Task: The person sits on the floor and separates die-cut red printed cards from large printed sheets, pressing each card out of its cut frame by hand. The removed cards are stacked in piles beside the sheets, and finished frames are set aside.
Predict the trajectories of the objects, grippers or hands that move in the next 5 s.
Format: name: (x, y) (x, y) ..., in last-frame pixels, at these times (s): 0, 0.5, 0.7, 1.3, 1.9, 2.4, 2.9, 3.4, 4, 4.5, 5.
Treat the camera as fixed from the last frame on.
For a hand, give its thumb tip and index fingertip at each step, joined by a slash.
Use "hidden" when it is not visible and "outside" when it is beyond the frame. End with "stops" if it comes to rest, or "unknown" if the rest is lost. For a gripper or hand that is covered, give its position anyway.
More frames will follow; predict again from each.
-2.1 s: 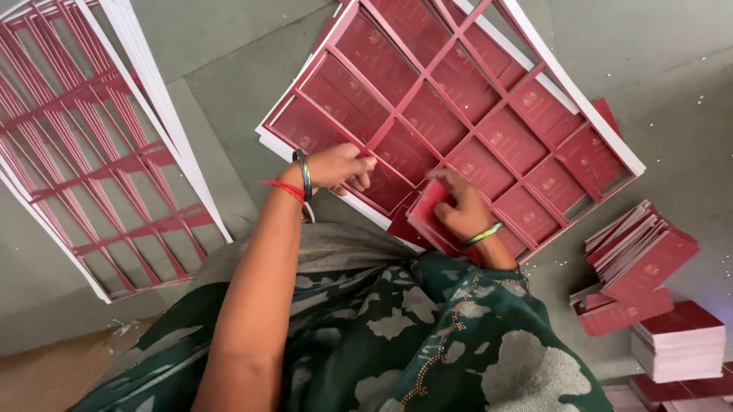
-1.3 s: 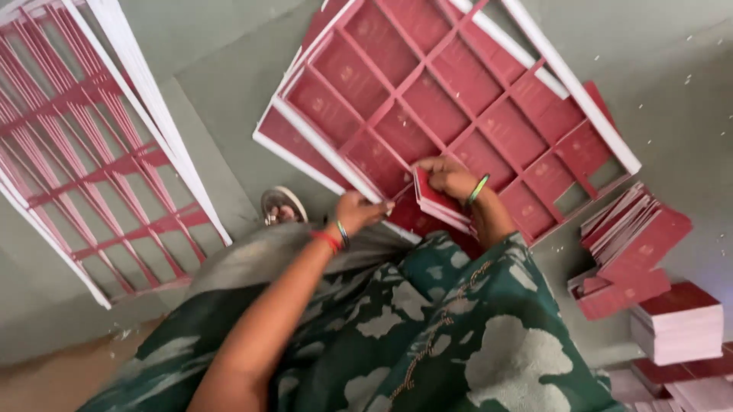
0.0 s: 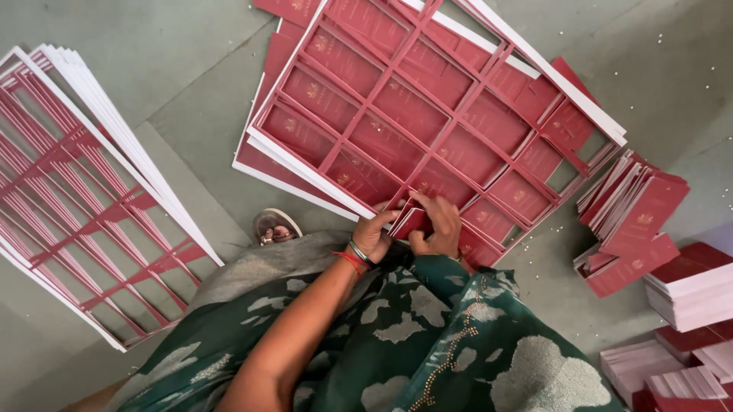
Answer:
bundle of red die-cut sheet frames: (433, 120) (439, 112) (438, 108) (436, 103) (440, 85) (436, 79) (447, 77) (457, 73) (467, 56) (468, 50) (464, 44)
thick stack of red cards: (410, 221) (404, 233) (408, 221) (455, 239) (472, 217) (483, 212) (466, 216) (481, 209) (489, 212) (481, 212) (472, 198)
left hand: (395, 209)/(402, 204) (385, 200)/(398, 201) (377, 195)/(395, 201) (379, 185)/(398, 189) (385, 143)/(400, 150) (435, 188)/(437, 177) (435, 185)/(439, 194) (449, 214)/(459, 193) (456, 200)/(461, 179) (453, 168)/(458, 173) (445, 164)/(452, 163)
right hand: (417, 231)/(413, 193) (410, 231)/(411, 223) (390, 220)/(411, 204) (446, 253)/(444, 235) (464, 175)/(470, 187) (486, 162)/(474, 171) (468, 198)/(476, 183) (492, 182)/(484, 178) (503, 177)/(488, 166) (472, 195)/(488, 161) (457, 194)/(485, 163)

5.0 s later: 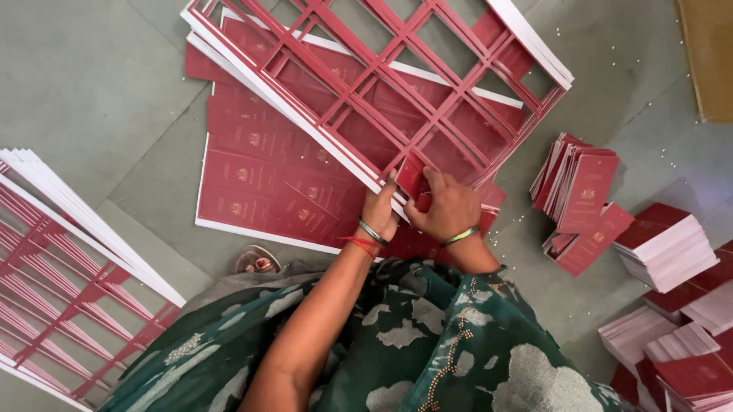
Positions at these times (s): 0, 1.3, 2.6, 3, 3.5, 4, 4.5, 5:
bundle of red die-cut sheet frames: (380, 63) (373, 61) (361, 58) (353, 59) stops
thick stack of red cards: (421, 200) (494, 169) (403, 221) (399, 215) (402, 221) (423, 225) (414, 219) (415, 218)
left hand: (394, 173)/(401, 171) (387, 170)/(394, 173) (375, 153)/(397, 171) (377, 159)/(398, 172) (382, 211)/(390, 195) (368, 227)/(392, 218) (374, 224)/(390, 215) (386, 220)/(394, 205)
right hand: (408, 199)/(425, 165) (505, 168)/(508, 155) (407, 228)/(414, 222) (382, 229)/(403, 201) (392, 224)/(405, 222) (434, 238)/(455, 221) (417, 259)/(436, 218) (416, 268)/(440, 238)

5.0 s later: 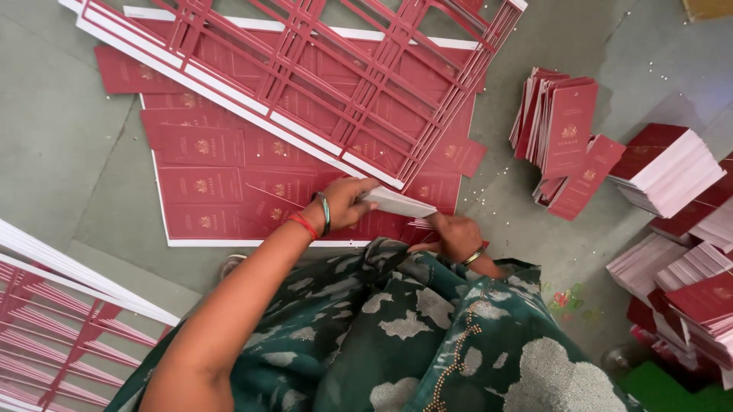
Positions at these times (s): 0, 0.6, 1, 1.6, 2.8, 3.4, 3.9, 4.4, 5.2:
bundle of red die-cut sheet frames: (307, 46) (307, 46) (307, 46) (307, 46) (307, 46) (362, 36) (351, 13) outside outside
thick stack of red cards: (399, 206) (420, 216) (402, 210) (407, 234) (574, 249) (589, 243) stops
left hand: (375, 207)/(381, 190) (394, 163)/(397, 163) (398, 159)/(402, 145) (415, 229)/(420, 216) (461, 207)/(460, 178) (377, 181)/(386, 163) (389, 171)/(393, 151) (395, 162)/(398, 146) outside
right hand: (412, 250)/(434, 218) (430, 161)/(416, 165) (396, 175)/(399, 168) (425, 190)/(418, 202) (569, 256)/(602, 242) (587, 249)/(604, 246) (411, 227)/(412, 217) (437, 174)/(462, 152) (409, 185)/(432, 158)

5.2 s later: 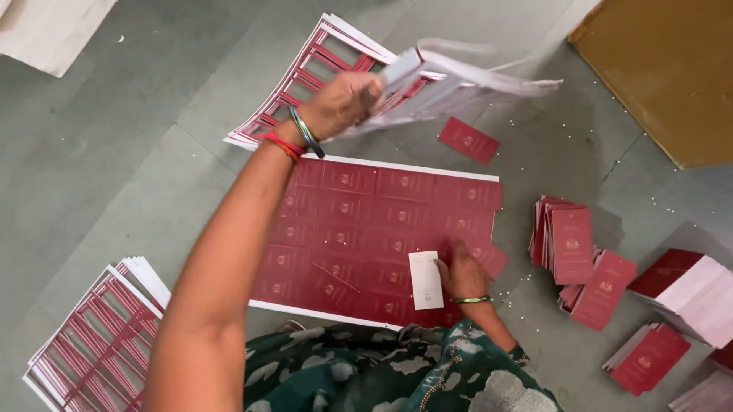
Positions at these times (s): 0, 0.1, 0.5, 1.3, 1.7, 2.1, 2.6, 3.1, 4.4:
bundle of red die-cut sheet frames: (389, 92) (400, 74) (288, 92) (126, 117) (113, 124) (156, 53) outside outside outside
left hand: (377, 82)/(369, 109) (377, 58)/(367, 84) unknown
right hand: (436, 262)/(456, 241) (435, 256)/(456, 232) (425, 270)/(448, 236) (439, 266)/(461, 231) (440, 266)/(462, 230) (438, 260)/(458, 225) (433, 262)/(455, 226) (430, 262)/(454, 227) (427, 248)/(449, 212)

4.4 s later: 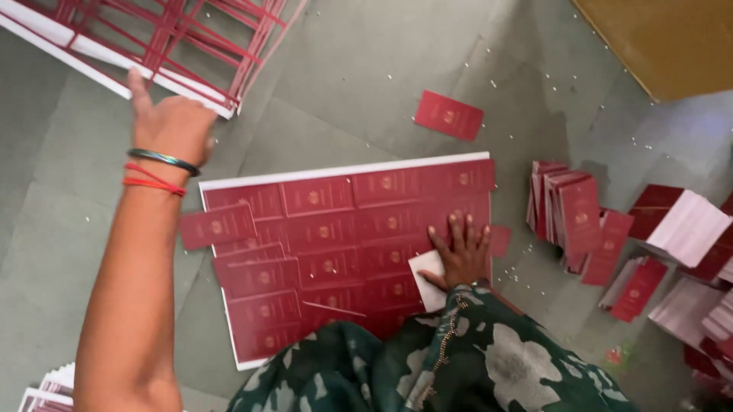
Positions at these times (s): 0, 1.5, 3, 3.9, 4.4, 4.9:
bundle of red die-cut sheet frames: (155, 34) (233, 134) stops
thin stack of red cards: hidden (414, 279) (439, 276) (400, 295) (348, 291) (375, 282)
single red card: (218, 227) (218, 227) (218, 227) (248, 271) hidden hidden
single red card: (499, 240) (472, 234) hidden hidden hidden hidden
single red card: (258, 275) (258, 275) (258, 275) (258, 275) (258, 275) (271, 287)
left hand: (209, 155)/(215, 132) (373, 233)/(405, 233) (370, 239)/(369, 228) (233, 272)/(222, 269) (309, 287)/(310, 272) (299, 295)/(224, 287)
right hand: (419, 271)/(432, 228) (485, 247)/(483, 216) (441, 278)/(428, 252) (395, 295)/(384, 268) (355, 288)/(343, 271) (383, 279)/(374, 262)

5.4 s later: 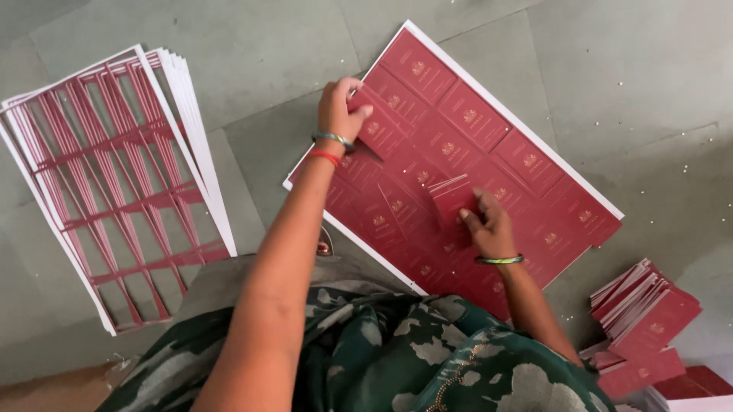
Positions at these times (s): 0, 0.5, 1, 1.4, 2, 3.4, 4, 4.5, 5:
thin stack of red cards: (454, 208) (459, 176) (431, 229) (443, 211) (571, 133) (346, 181) (413, 176) (389, 196) (403, 189)
left hand: (372, 112)/(360, 86) (452, 147)/(463, 141) (356, 221)/(377, 189) (431, 189)/(438, 179) (351, 159)/(345, 142) (332, 162)/(339, 151) (328, 165)/(329, 161) (295, 196)/(303, 191) (294, 185)/(309, 188)
right hand: (463, 212)/(468, 192) (465, 179)/(466, 162) (441, 227)/(438, 211) (454, 213)/(457, 190) (599, 133)/(587, 103) (366, 191)/(365, 168) (416, 171)/(410, 152) (397, 166)/(383, 177) (409, 158)/(387, 169)

